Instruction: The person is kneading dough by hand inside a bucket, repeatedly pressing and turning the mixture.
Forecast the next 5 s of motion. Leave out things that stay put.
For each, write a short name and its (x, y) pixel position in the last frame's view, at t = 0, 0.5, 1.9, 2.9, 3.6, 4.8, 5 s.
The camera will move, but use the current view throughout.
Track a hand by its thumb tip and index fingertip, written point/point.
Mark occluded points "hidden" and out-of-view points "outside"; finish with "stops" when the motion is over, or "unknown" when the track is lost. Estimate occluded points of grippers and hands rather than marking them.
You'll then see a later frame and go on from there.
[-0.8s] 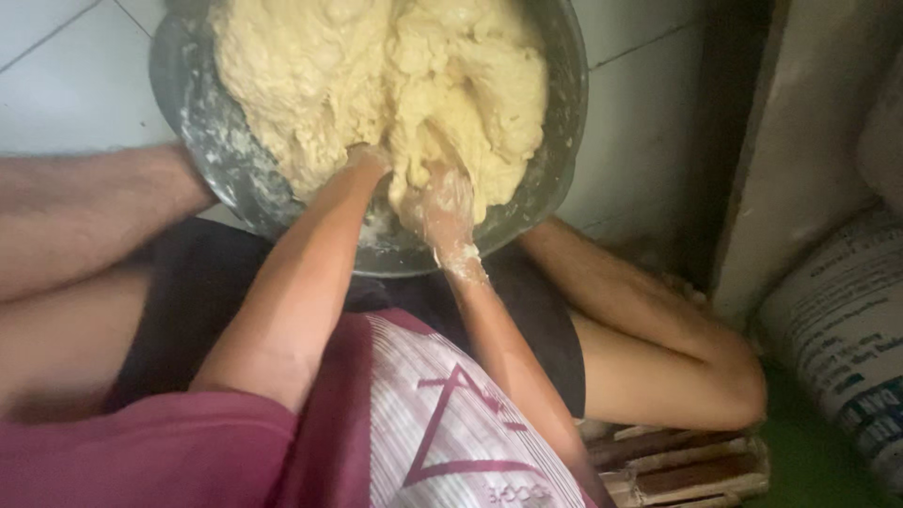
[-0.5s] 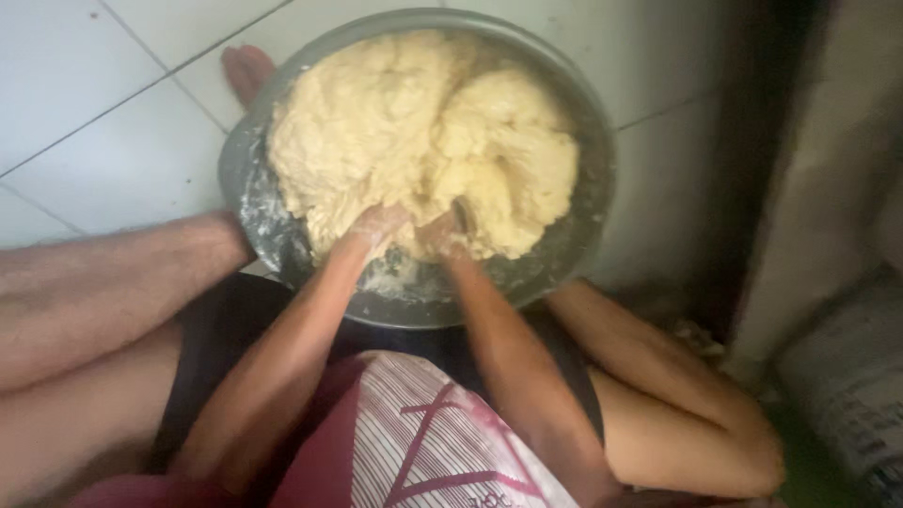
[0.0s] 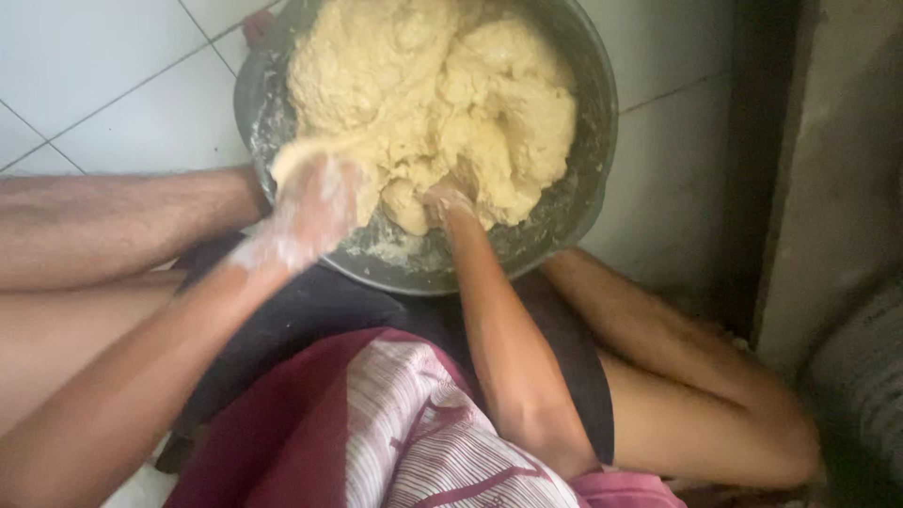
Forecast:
yellow dough: (427, 113) (418, 117) (403, 111) (414, 131) (425, 110) (425, 101) (418, 90)
left hand: (347, 202)/(346, 191) (399, 165)/(388, 158) (449, 131)/(442, 130) (378, 142)/(379, 142) (428, 153)/(436, 148) (401, 68)/outside (425, 14)/outside
right hand: (424, 144)/(412, 141) (456, 183)/(464, 167) (417, 206)/(416, 185) (435, 142)/(444, 124) (356, 131)/(356, 130) (502, 61)/(559, 36) (493, 30)/(544, 6)

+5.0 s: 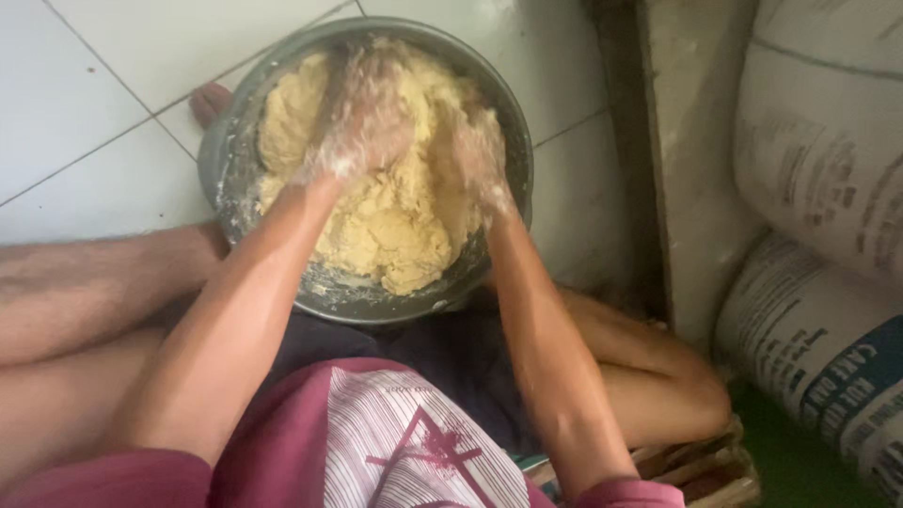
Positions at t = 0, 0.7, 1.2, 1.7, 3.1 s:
yellow dough: (377, 167) (404, 200) (399, 181) (383, 191) (403, 204)
gray plastic bucket: (370, 171) (423, 209) (428, 210) (407, 206) (420, 228)
left hand: (375, 104)/(386, 64) (343, 186)/(345, 162) (463, 109)/(455, 89) (470, 119)/(466, 102) (388, 281)/(403, 261)
right hand: (436, 112)/(477, 87) (425, 141)/(460, 107) (418, 285)/(430, 256) (507, 184)/(470, 171) (435, 297)/(445, 265)

